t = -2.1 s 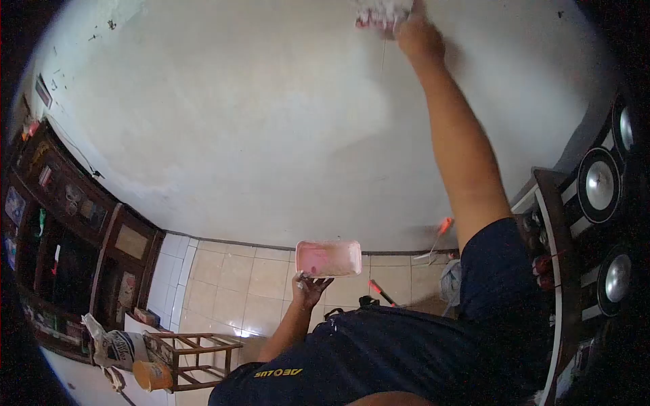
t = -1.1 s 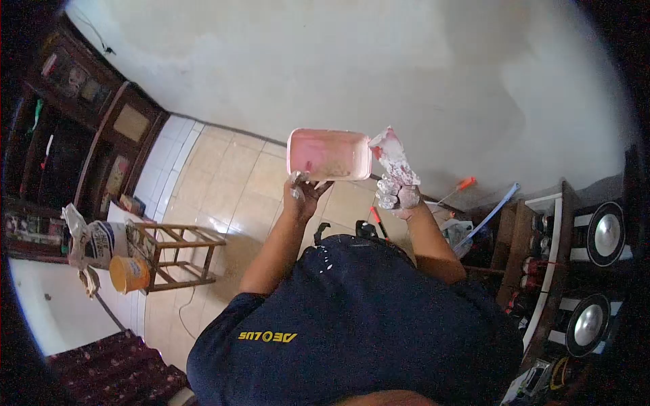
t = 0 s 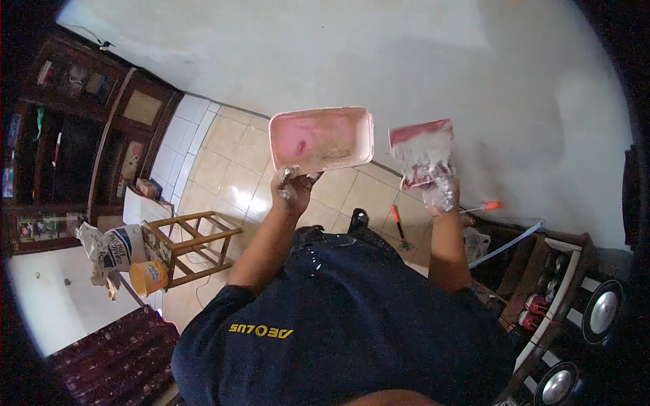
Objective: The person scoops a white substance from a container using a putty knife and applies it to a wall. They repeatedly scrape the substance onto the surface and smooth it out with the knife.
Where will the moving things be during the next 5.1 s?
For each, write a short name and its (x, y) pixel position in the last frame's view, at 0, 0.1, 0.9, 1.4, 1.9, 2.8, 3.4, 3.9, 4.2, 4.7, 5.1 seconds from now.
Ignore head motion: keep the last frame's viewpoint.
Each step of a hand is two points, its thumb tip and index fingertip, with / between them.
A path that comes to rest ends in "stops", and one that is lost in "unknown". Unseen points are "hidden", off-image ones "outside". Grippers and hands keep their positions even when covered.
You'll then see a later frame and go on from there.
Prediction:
pink plastic container: (321, 140) (312, 133) (230, 113) (213, 110) (220, 121) (222, 143) (222, 138) (228, 144) (233, 139) (228, 146) (222, 147)
red putty knife: (422, 152) (400, 155) (253, 136) (308, 157) (278, 119) (219, 149) (220, 147) (239, 139) (277, 139) (236, 160) (253, 160)
left hand: (290, 166)/(299, 145) (282, 160)/(292, 139) (206, 133)/(220, 119) (192, 129)/(207, 119) (197, 138)/(206, 128) (201, 146)/(217, 138) (207, 147)/(219, 137) (204, 144)/(221, 139) stops
right hand: (430, 168)/(432, 154) (411, 165)/(411, 155) (263, 156)/(263, 150) (317, 141)/(322, 144) (285, 106)/(295, 102) (221, 148)/(226, 137) (219, 142)/(225, 131) (241, 120)/(248, 115) (286, 132)/(282, 128) (254, 168)/(248, 161) (267, 181)/(262, 177)

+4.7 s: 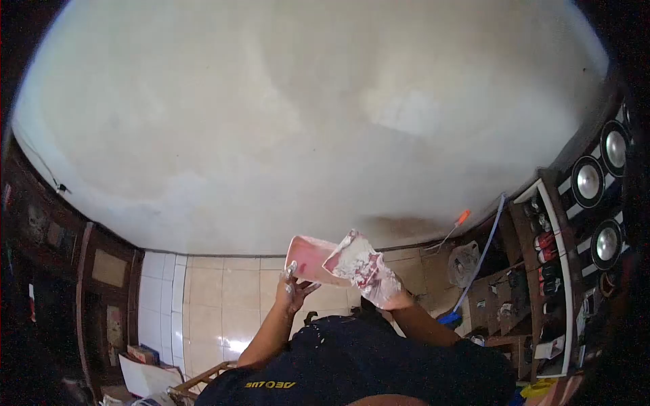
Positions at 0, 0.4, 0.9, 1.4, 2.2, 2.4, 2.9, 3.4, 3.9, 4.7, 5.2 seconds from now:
red putty knife: (353, 260) (350, 262) (347, 254) (345, 263) (374, 227) (415, 196) (429, 174) (444, 160) (429, 170) (435, 180) (414, 194)
right hand: (379, 255)/(365, 255) (375, 269)/(366, 270) (377, 259)/(356, 264) (364, 259)/(353, 263) (377, 248)/(373, 246) (410, 216)/(407, 205) (428, 183)/(423, 181) (445, 182)/(442, 173) (437, 181)/(438, 175) (433, 189)/(432, 185) (415, 206)/(413, 200)

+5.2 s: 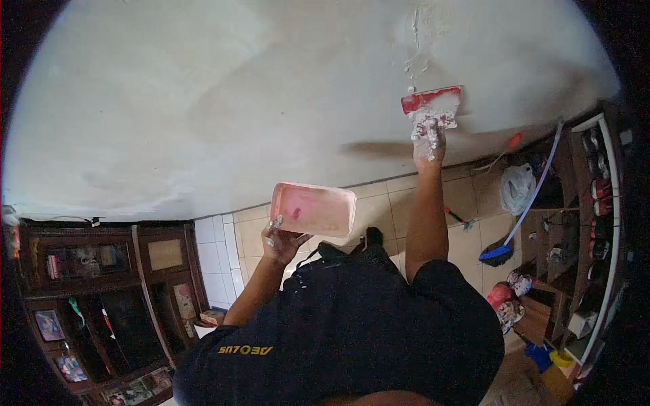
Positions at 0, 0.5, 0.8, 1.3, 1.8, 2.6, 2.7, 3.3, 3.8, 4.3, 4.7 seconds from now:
pink plastic container: (314, 210) (316, 209) (318, 185) (303, 192) (302, 191) (297, 181) (294, 181) (281, 185) (284, 193) stops
red putty knife: (433, 108) (430, 93) (386, 146) (332, 214) (377, 160) (328, 171) (313, 173) (288, 188) (290, 195) (287, 195) (290, 200)
left hand: (278, 218)/(295, 205) (279, 217)/(298, 202) (278, 202)/(295, 184) (273, 211)/(289, 197) (274, 209)/(288, 197) (271, 210)/(281, 191) (267, 211)/(281, 190) (271, 206)/(270, 193) (273, 211)/(269, 203) (265, 212)/(267, 202) (265, 211)/(268, 204)
right hand: (436, 123)/(433, 116) (433, 114)/(434, 105) (402, 163)/(403, 156) (366, 223)/(353, 211) (389, 180)/(390, 170) (346, 177)/(345, 168) (336, 175)/(332, 166) (307, 180)/(296, 174) (303, 186)/(297, 180) (299, 187)/(291, 182) (301, 194)/(293, 189)

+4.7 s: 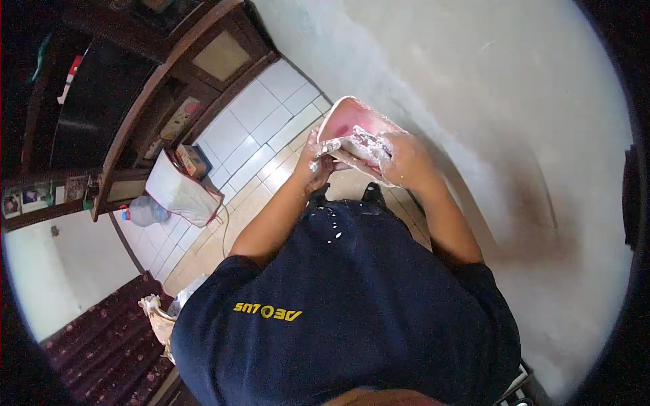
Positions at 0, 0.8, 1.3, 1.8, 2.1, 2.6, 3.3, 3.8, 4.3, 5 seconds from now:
pink plastic container: (361, 134) (340, 137) (359, 137) (414, 184) (384, 154) (373, 158) (378, 177) (378, 181) (382, 184) (384, 186)
red putty knife: (365, 147) (373, 130) (368, 153) (421, 202) (375, 171) (370, 185) (423, 242) (436, 259) (451, 256) (544, 220)
left hand: (327, 131)/(336, 125) (319, 136)/(322, 132) (338, 140)/(337, 134) (357, 152)/(362, 138) (349, 144)/(361, 135) (346, 146)/(361, 140) (342, 146)/(372, 158) (341, 144)/(374, 158) (340, 146)/(374, 158) (348, 147)/(380, 162)
right hand: (383, 154)/(380, 138) (384, 126)/(383, 124) (384, 160)/(385, 145) (400, 191)/(407, 180) (386, 193)/(393, 182) (387, 197)/(392, 183) (421, 272)/(427, 244) (423, 292)/(420, 250) (421, 298)/(405, 295) (523, 241)/(560, 255)

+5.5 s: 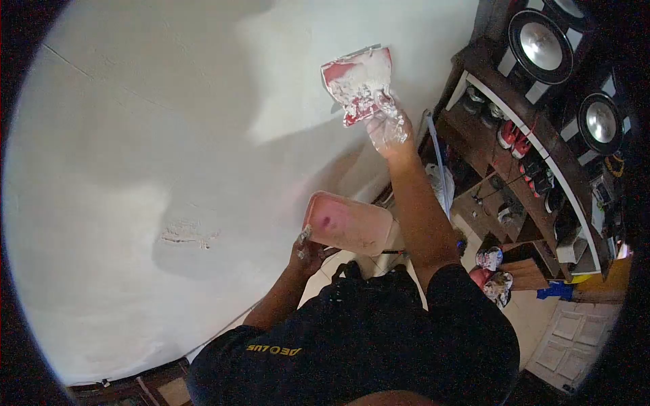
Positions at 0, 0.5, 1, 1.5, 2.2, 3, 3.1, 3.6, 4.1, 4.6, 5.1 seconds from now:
pink plastic container: (347, 223) (362, 218) (354, 218) (354, 218) (356, 198) (359, 206) (360, 206) (361, 206) (363, 213) (350, 227) (352, 227)
red putty knife: (359, 83) (364, 90) (364, 67) (383, 65) (378, 200) (368, 220) (370, 220) (394, 211) (424, 123) (370, 82) (365, 17)
left hand: (307, 226)/(325, 218) (347, 233)/(341, 213) (326, 225)/(335, 214) (317, 219)/(333, 213) (322, 206)/(340, 193) (330, 207)/(346, 200) (332, 206)/(347, 200) (332, 206)/(345, 204) (324, 212)/(339, 207) (313, 226)/(328, 220) (316, 224)/(332, 219)
right hand: (384, 97)/(378, 85) (383, 103)/(374, 98) (392, 85)/(378, 80) (412, 93)/(401, 87) (399, 189)/(401, 181) (374, 208)/(376, 195) (375, 208)/(378, 196) (396, 188)/(395, 193) (462, 145)/(449, 124) (375, 115)/(367, 99) (373, 78)/(377, 64)

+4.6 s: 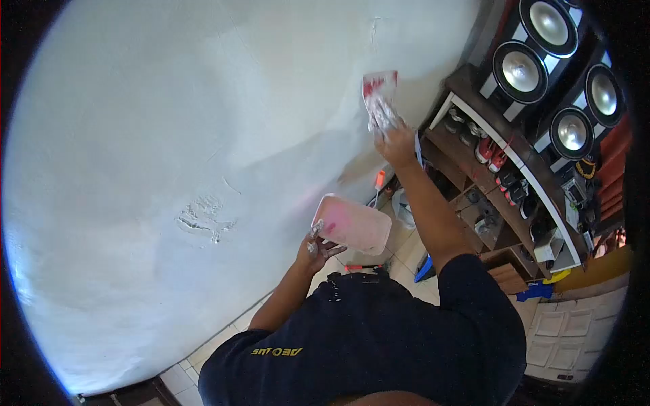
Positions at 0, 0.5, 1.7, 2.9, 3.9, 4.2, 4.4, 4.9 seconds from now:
pink plastic container: (351, 224) (354, 224) (357, 225) (328, 242) (340, 222) stops
red putty knife: (380, 96) (386, 44) (401, 37) (407, 183) (346, 233) (349, 237) (350, 228) (347, 238)
left hand: (319, 223)/(330, 220) (322, 220)/(334, 218) (328, 232)/(336, 226) (290, 243)/(305, 237) (308, 225)/(323, 211) (312, 223)/(322, 211) stops
right hand: (382, 124)/(377, 110) (386, 94)/(390, 82) (407, 77)/(400, 61) (425, 195)/(420, 186) (350, 239)/(352, 221) (355, 234)/(353, 219) (361, 226)/(360, 213) (353, 234)/(348, 224)

